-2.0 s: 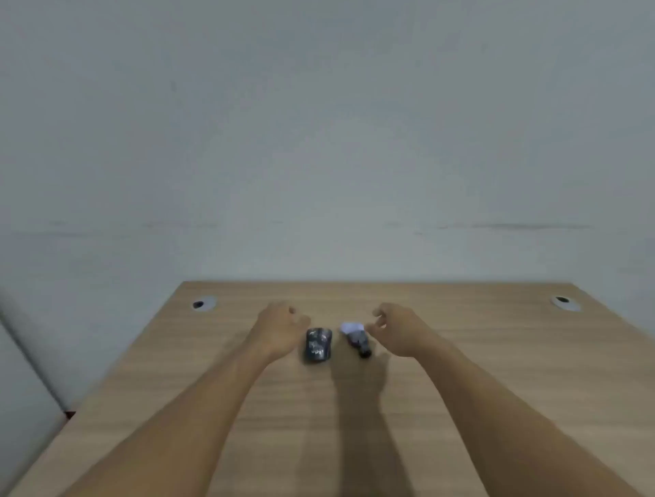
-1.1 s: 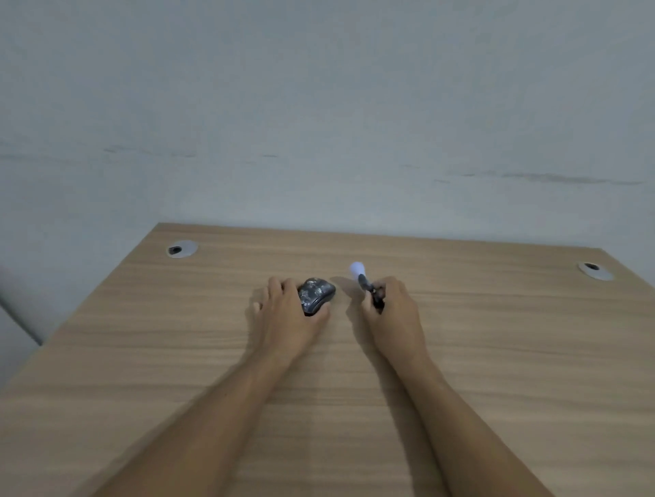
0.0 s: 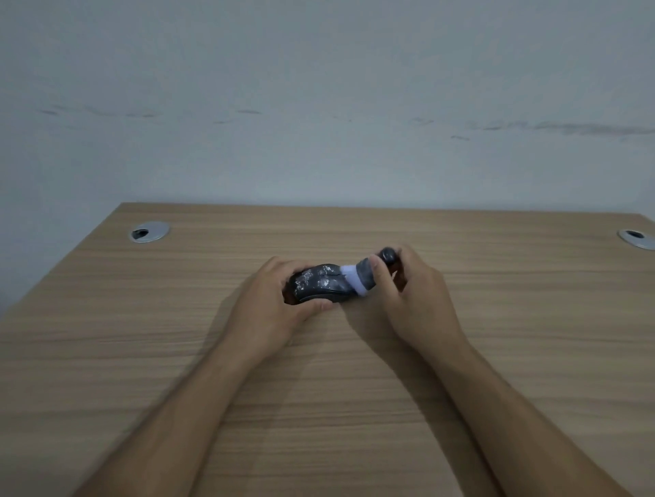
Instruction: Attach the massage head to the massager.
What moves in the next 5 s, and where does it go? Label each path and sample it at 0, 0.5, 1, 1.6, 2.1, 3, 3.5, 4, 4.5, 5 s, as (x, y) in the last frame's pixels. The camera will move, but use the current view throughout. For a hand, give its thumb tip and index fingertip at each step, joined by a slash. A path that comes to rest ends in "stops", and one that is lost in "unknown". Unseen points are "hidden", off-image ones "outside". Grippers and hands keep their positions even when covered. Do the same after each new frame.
dark-handled brush with pale lavender bristles: (367, 272) (369, 261) (365, 275) (359, 267) (374, 258) (359, 268) (356, 276) (372, 268) (370, 257) (360, 265)
right hand: (375, 263)/(378, 269) (380, 252)/(383, 260) (375, 267)/(378, 270) (370, 259)/(371, 264) (384, 248)/(385, 255) (374, 255)/(376, 268) (367, 263)/(369, 270) (382, 257)/(383, 263) (383, 248)/(381, 252) (373, 255)/(375, 265)

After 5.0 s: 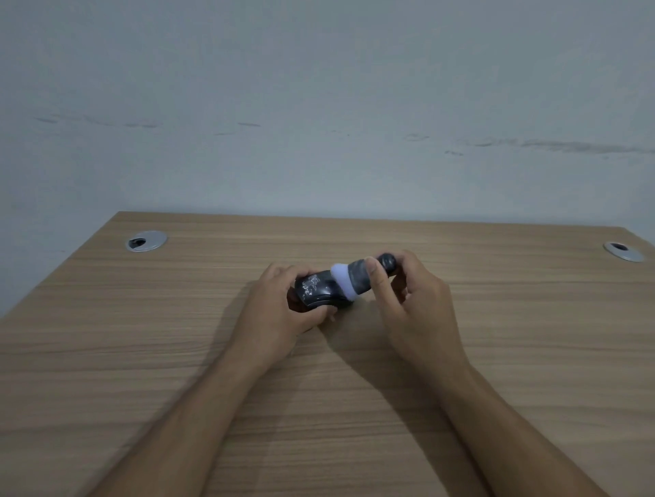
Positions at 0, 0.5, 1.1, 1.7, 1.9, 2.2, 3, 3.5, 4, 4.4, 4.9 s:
black computer mouse: (320, 290) (314, 290) (324, 290) (319, 290) (321, 290) (324, 290) (326, 293) (326, 288) (316, 296) (323, 288) (332, 277)
dark-handled brush with pale lavender bristles: (361, 276) (351, 286) (371, 269) (355, 278) (357, 275) (373, 274) (375, 273) (364, 271) (335, 281) (333, 286) (366, 262)
left hand: (331, 312)/(323, 275) (329, 308)/(317, 274) (331, 309)/(319, 272) (330, 311)/(320, 271) (332, 312)/(321, 272) (333, 312)/(323, 271) (332, 312)/(325, 270) (328, 314)/(313, 273) (334, 308)/(317, 272) (332, 310)/(319, 269) (324, 304)/(325, 257)
right hand: (374, 265)/(376, 275) (362, 276)/(364, 278) (383, 258)/(385, 270) (365, 268)/(368, 273) (368, 265)/(372, 271) (384, 261)/(385, 270) (386, 263)/(387, 270) (376, 261)/(379, 265) (350, 272)/(353, 269) (348, 277)/(349, 274) (379, 255)/(381, 254)

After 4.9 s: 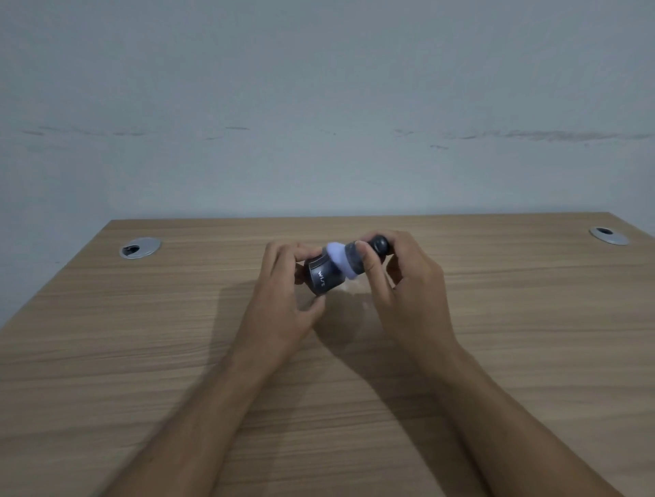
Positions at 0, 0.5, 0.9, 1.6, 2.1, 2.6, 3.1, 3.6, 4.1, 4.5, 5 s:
black computer mouse: (323, 273) (330, 274) (328, 271) (321, 271) (330, 274) (336, 279) (335, 289) (330, 281) (325, 273) (330, 279) (319, 274)
dark-handled brush with pale lavender bristles: (355, 256) (369, 254) (363, 259) (355, 260) (372, 266) (372, 262) (368, 268) (348, 276) (357, 270) (357, 265) (354, 271)
left hand: (317, 299)/(316, 253) (318, 296)/(322, 256) (330, 297)/(319, 253) (330, 285)/(309, 263) (332, 289)/(314, 263) (332, 305)/(335, 256) (329, 304)/(344, 258) (330, 307)/(329, 252) (331, 297)/(317, 255) (331, 303)/(320, 259) (331, 294)/(315, 264)
right hand: (367, 249)/(370, 248) (384, 246)/(383, 246) (377, 248)/(377, 250) (368, 255)/(368, 252) (383, 253)/(381, 261) (386, 248)/(383, 257) (384, 242)/(378, 264) (364, 254)/(365, 269) (372, 252)/(370, 260) (375, 247)/(370, 255) (370, 250)/(368, 261)

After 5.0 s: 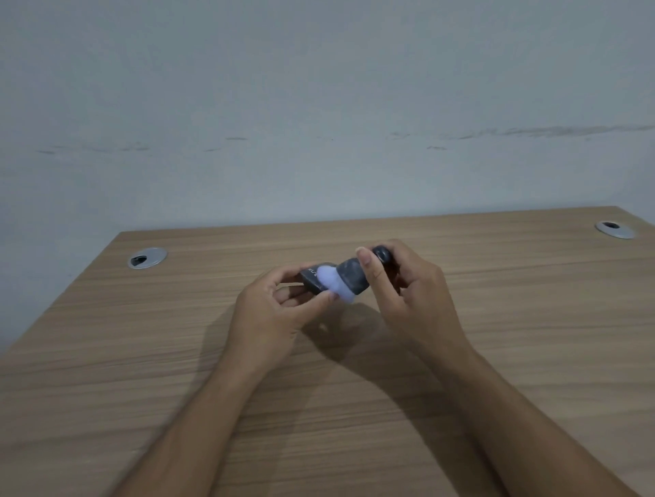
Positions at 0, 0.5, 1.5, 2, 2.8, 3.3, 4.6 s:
black computer mouse: (318, 279) (319, 274) (316, 261) (316, 261) (316, 276) (317, 274) (331, 278)
dark-handled brush with pale lavender bristles: (352, 275) (366, 266) (343, 266) (351, 268) (359, 268) (333, 286) (376, 266)
left hand: (331, 298)/(315, 269) (319, 276)/(310, 270) (307, 263)/(322, 272) (311, 262)/(328, 270) (325, 298)/(304, 261) (332, 314)/(327, 264) (335, 302)/(313, 264)
right hand: (366, 254)/(365, 265) (379, 256)/(375, 256) (359, 260)/(356, 257) (364, 259)/(361, 261) (374, 248)/(368, 257) (345, 265)/(344, 270) (388, 249)/(384, 261)

